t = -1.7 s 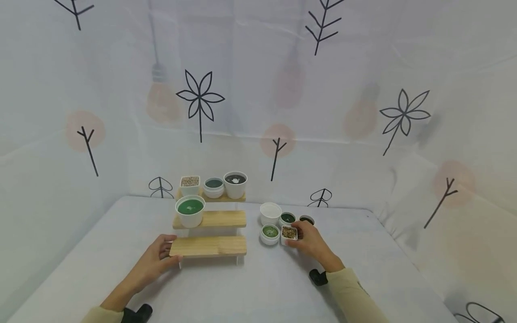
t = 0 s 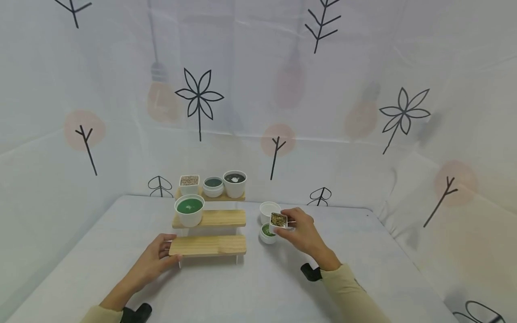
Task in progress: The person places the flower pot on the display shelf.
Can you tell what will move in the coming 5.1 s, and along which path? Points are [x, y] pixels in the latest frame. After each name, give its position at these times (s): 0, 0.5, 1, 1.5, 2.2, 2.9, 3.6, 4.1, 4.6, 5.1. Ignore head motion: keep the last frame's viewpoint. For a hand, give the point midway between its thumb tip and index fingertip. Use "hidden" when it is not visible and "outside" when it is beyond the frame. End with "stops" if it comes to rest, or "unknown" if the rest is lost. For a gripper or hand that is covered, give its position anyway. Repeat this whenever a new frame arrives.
small square white pot with brown pebbles: [279, 223] [251, 216] [226, 213] [217, 212] stops
right hand: [285, 222] [257, 216] [232, 213] [223, 212] [220, 211] [244, 214] [276, 222] [279, 225] [277, 231] [275, 232]

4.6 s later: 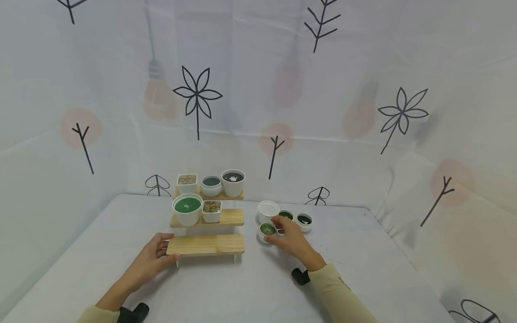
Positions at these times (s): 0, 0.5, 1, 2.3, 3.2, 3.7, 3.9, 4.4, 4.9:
round white pot with light green filling: [267, 232] [268, 233] [268, 233] [267, 225] [249, 209] [237, 210] [234, 210] stops
right hand: [275, 230] [273, 232] [273, 233] [273, 226] [256, 209] [243, 209] [241, 210] [240, 210] [252, 211]

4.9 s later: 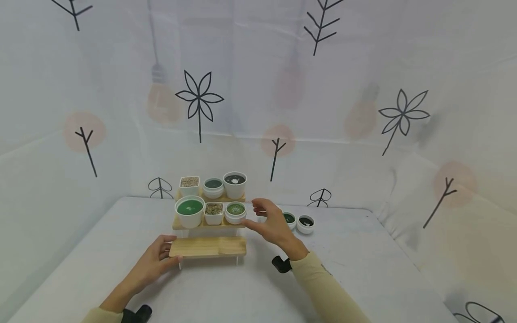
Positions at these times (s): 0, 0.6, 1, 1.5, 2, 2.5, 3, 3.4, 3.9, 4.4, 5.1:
round white pot with black filling: [305, 224] [305, 224] [305, 224] [305, 224] [305, 224] [306, 224] [306, 224] [307, 221] [302, 216] [294, 214] [278, 218]
right hand: [254, 213] [284, 216] [299, 211] [308, 215] [312, 220] [313, 223] [314, 223] [315, 220] [309, 216] [301, 213] [285, 219]

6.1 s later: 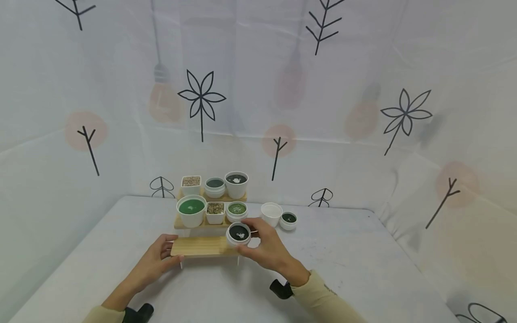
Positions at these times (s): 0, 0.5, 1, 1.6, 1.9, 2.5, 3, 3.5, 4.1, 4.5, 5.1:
round white pot with black filling: [238, 235] [213, 241] [203, 242] [195, 241] stops
right hand: [244, 236] [220, 242] [208, 242] [202, 241] [200, 242] [211, 243] [242, 232] [272, 214] [292, 207] [297, 209] [296, 215]

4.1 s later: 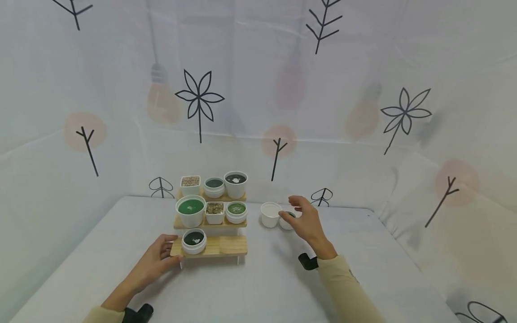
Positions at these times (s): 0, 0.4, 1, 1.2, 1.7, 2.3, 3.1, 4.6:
round white pot with dark green filling: [288, 220] [288, 220] [288, 220] [288, 220] [288, 220] [292, 220] [284, 211] [240, 235]
right hand: [292, 207] [296, 209] [296, 215] [295, 216] [294, 219] [297, 218] [290, 210] [244, 235]

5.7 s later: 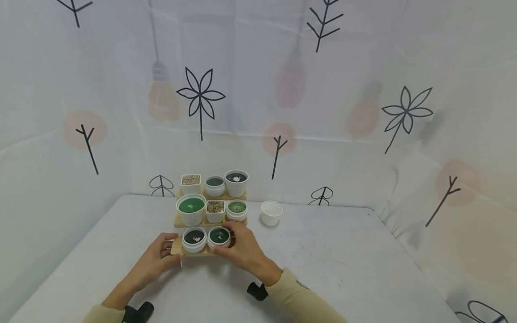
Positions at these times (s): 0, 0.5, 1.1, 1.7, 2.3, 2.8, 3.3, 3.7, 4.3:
right hand: [223, 239] [224, 239] [233, 235] [257, 214] [276, 204] [281, 207] stops

